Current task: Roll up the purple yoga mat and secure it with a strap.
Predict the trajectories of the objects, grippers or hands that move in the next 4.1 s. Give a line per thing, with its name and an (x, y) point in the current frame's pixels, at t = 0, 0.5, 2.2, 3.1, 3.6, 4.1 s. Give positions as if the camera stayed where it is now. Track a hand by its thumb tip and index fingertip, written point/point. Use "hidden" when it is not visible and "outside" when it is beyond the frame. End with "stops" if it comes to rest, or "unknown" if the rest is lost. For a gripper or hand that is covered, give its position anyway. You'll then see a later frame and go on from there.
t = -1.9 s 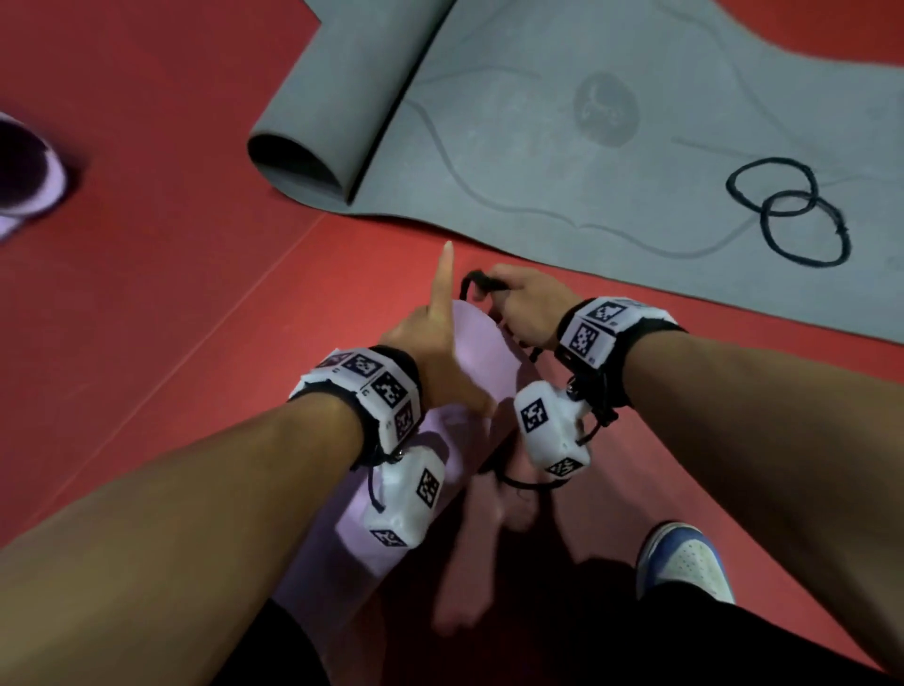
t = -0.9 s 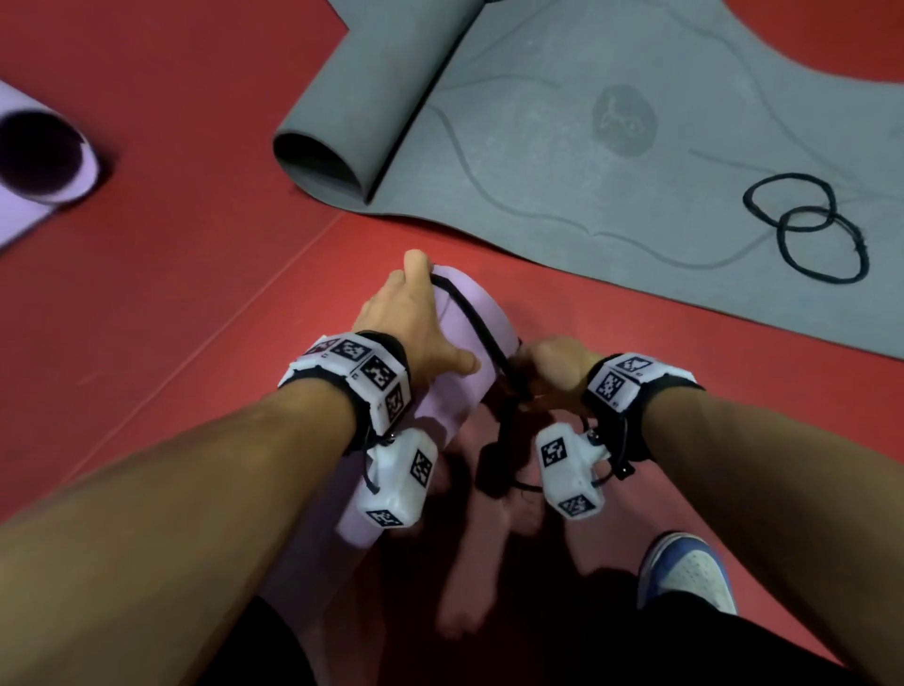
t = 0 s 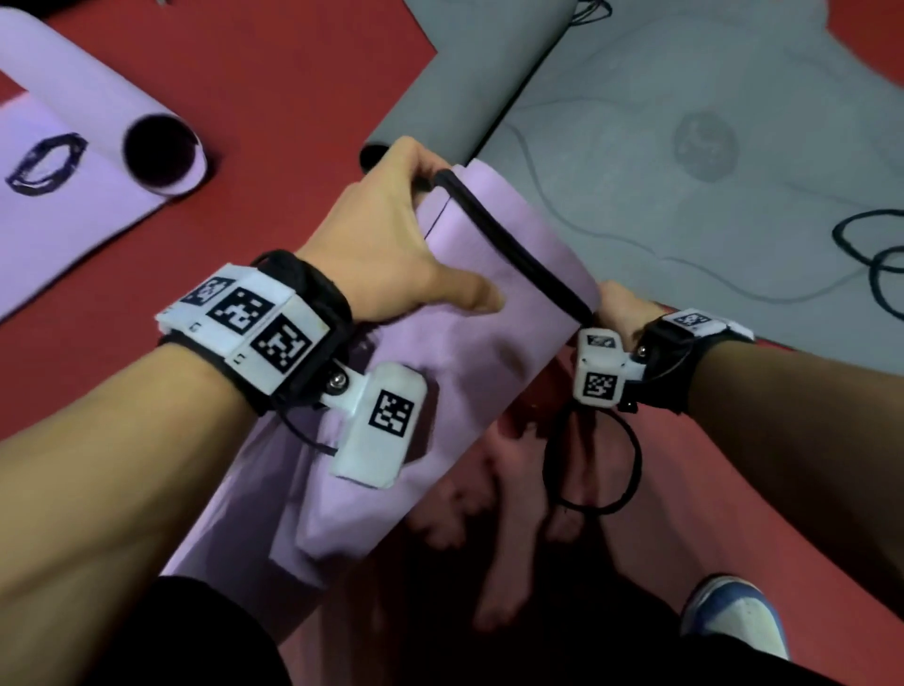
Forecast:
purple yoga mat: (395, 382) (392, 390) (491, 336) (425, 367) (314, 435) (349, 399)
black elastic strap: (511, 248) (471, 280) (588, 246) (559, 257) (519, 244) hidden
black elastic strap: (593, 460) (593, 460) (593, 460) hidden hidden (64, 559)
left hand: (506, 294)/(448, 187) (480, 276)/(413, 205) (573, 303)/(526, 176) (445, 418)/(417, 312) (281, 499)/(226, 434) (212, 576)/(143, 558)
right hand: (571, 298)/(569, 302) (501, 371)/(501, 380) (569, 439)/(580, 439) (519, 411)/(530, 404) (224, 320)/(192, 322) (165, 554)/(174, 513)

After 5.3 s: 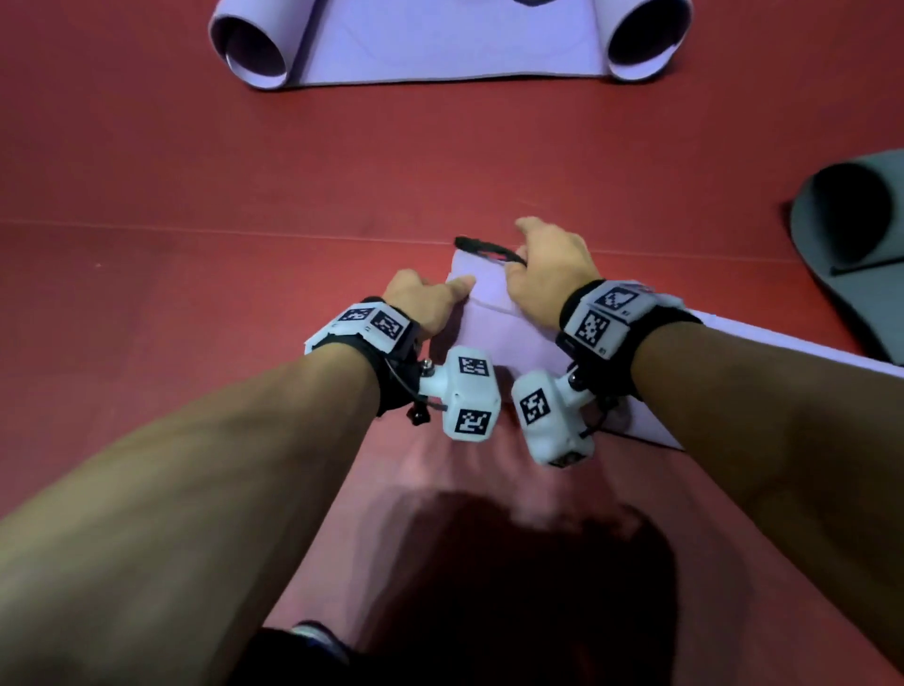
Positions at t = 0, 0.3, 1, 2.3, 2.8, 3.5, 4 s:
purple yoga mat: (657, 368) (667, 235) hidden hidden hidden hidden hidden
black elastic strap: (487, 250) outside hidden hidden hidden hidden hidden
left hand: (472, 269)/(448, 295) (548, 137)/(508, 127) unknown
right hand: (517, 254)/(506, 233) (604, 25)/(596, 31) unknown

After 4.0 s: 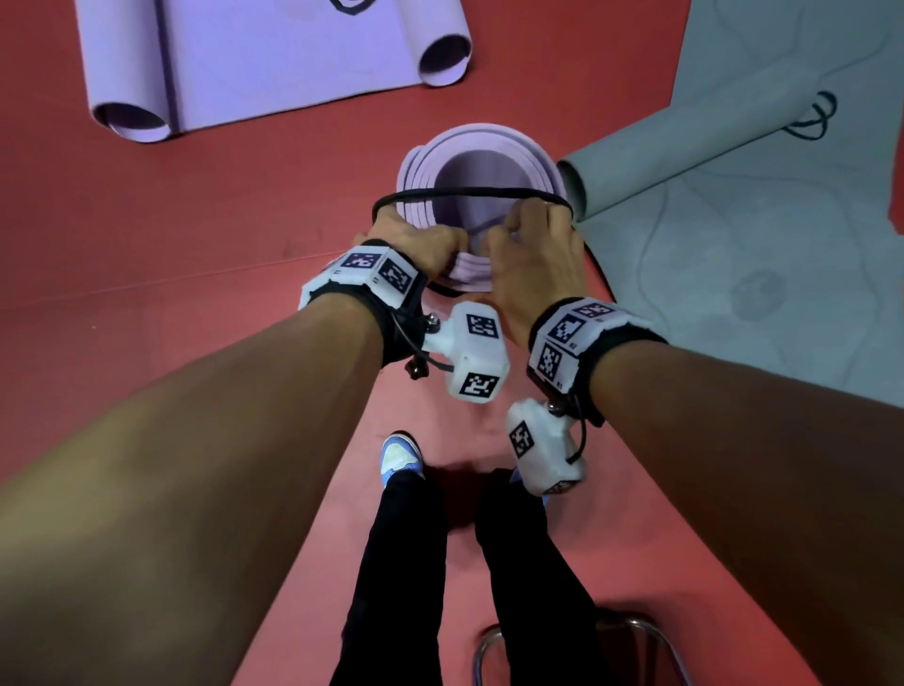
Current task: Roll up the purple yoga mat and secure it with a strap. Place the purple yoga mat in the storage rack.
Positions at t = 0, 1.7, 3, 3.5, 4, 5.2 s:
purple yoga mat: (480, 205) (482, 364) (471, 191) outside outside outside
black elastic strap: (420, 331) (420, 331) (420, 331) outside outside hidden
black elastic strap: (473, 194) (474, 278) (428, 276) outside outside outside
left hand: (478, 227)/(420, 217) (438, 297)/(444, 302) (377, 197)/(372, 222) outside outside outside
right hand: (490, 252)/(493, 230) (515, 274)/(499, 300) (505, 148)/(542, 131) outside outside outside

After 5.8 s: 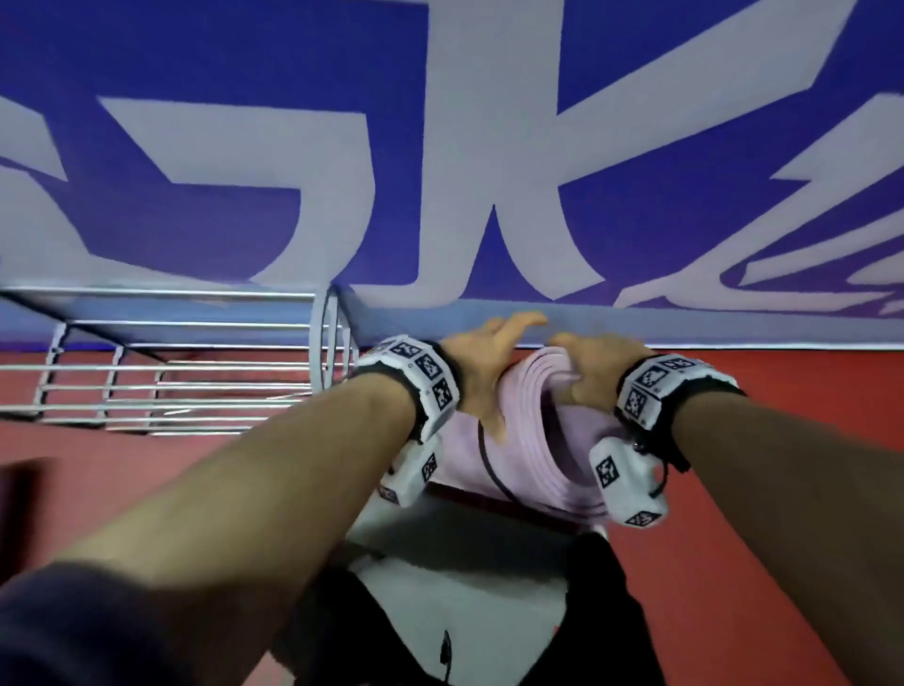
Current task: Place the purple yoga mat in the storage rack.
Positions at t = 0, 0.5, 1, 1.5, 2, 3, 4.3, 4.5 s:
purple yoga mat: (508, 446) (638, 363) (556, 375) (532, 385) (515, 412) (451, 408) (445, 411) (439, 414)
black elastic strap: hidden (544, 382) (451, 387) (429, 357) (422, 438) (372, 388) (362, 393) (358, 396)
black elastic strap: (492, 471) (597, 341) (552, 358) (611, 403) (618, 420) hidden hidden hidden
left hand: (499, 451)/(534, 329) (611, 346)/(574, 389) (559, 370)/(557, 387) (602, 406)/(545, 431) (491, 415)/(485, 446) (424, 409)/(422, 416) (420, 410)/(415, 418) (391, 417)/(395, 421)
right hand: (546, 396)/(545, 361) (685, 358)/(683, 339) (650, 365)/(620, 353) (505, 368)/(504, 341) (518, 404)/(519, 396) (442, 394)/(439, 397) (409, 394)/(406, 391) (386, 384)/(393, 388)

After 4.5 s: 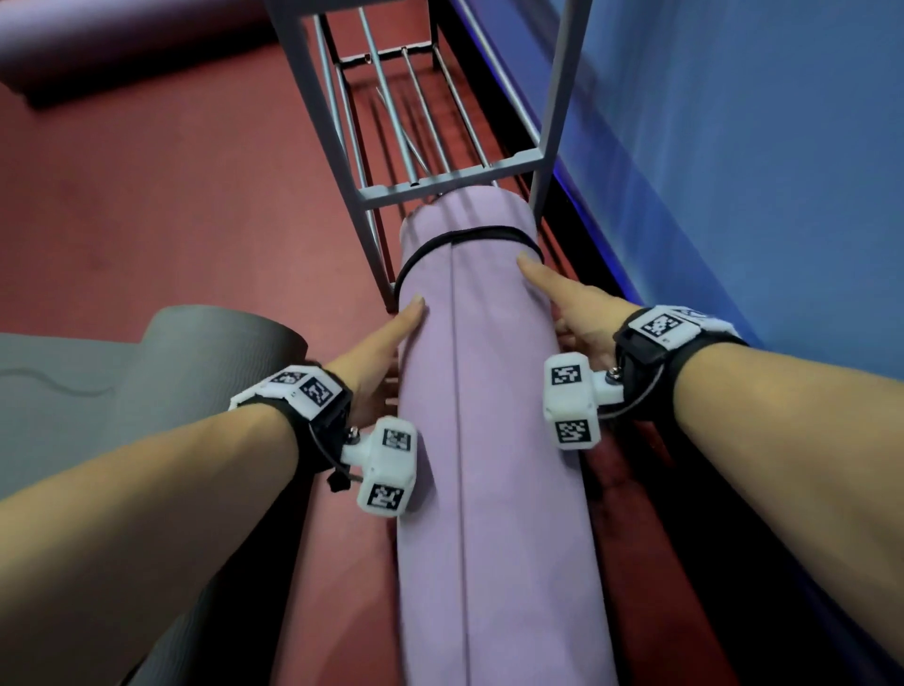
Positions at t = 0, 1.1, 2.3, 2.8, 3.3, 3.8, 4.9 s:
purple yoga mat: (487, 460) (487, 401) (492, 257) (464, 237) (463, 288) (463, 286) (522, 338)
black elastic strap: (469, 235) (441, 191) (429, 50) (414, 35) (423, 65) (416, 57) (398, 102)
black elastic strap: hidden hidden (523, 403) (484, 347) (487, 460) (488, 471) (616, 526)
left hand: (429, 301)/(440, 351) (436, 228)/(421, 279) (489, 278)/(454, 265) (466, 281)/(430, 302) (385, 238)/(372, 273) (383, 90)/(303, 85) (343, 194)/(368, 192)
right hand: (518, 261)/(516, 310) (482, 277)/(479, 300) (496, 302)/(538, 301) (479, 286)/(514, 312) (473, 308)/(524, 319) (421, 282)/(528, 230) (480, 324)/(536, 295)

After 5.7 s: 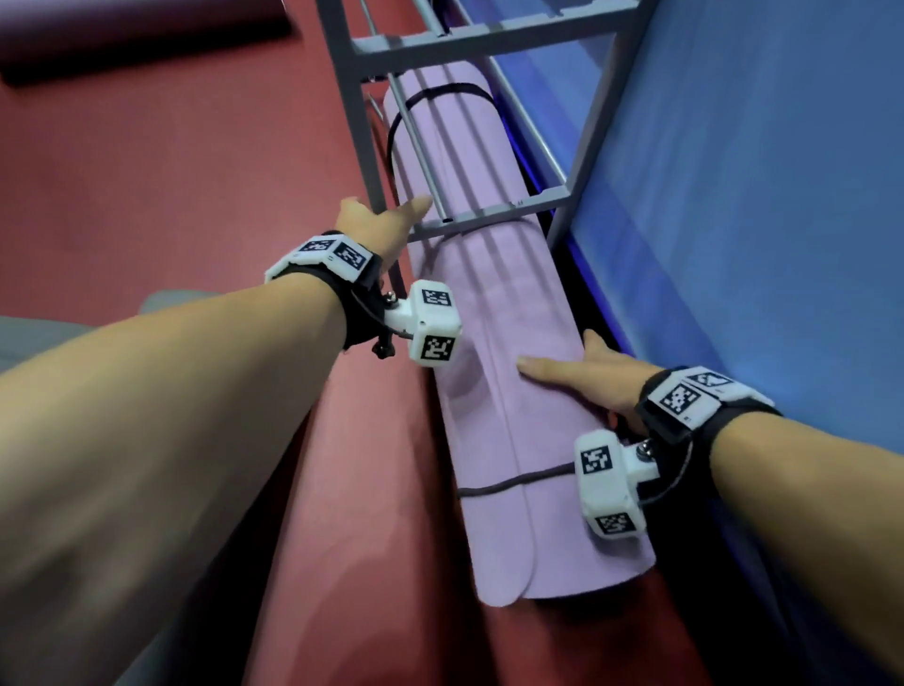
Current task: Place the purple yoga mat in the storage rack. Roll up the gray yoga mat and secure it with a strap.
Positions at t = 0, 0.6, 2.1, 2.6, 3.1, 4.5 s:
purple yoga mat: (501, 311) (458, 254) (436, 203) (434, 197) (432, 190) (213, 244)
black elastic strap: (438, 91) (367, 105) (381, 46) (349, 67) (322, 86) hidden
black elastic strap: (523, 480) (465, 339) (465, 260) (462, 236) (459, 213) hidden
gray yoga mat: (56, 337) (56, 337) (56, 337) (56, 337) (56, 337) outside
left hand: (421, 191)/(382, 206) (379, 242)/(388, 252) (389, 228)/(391, 254) (390, 225)/(392, 253) (397, 208)/(392, 245) outside
right hand: (511, 357)/(568, 328) (459, 265)/(509, 280) (525, 342)/(542, 288) unknown

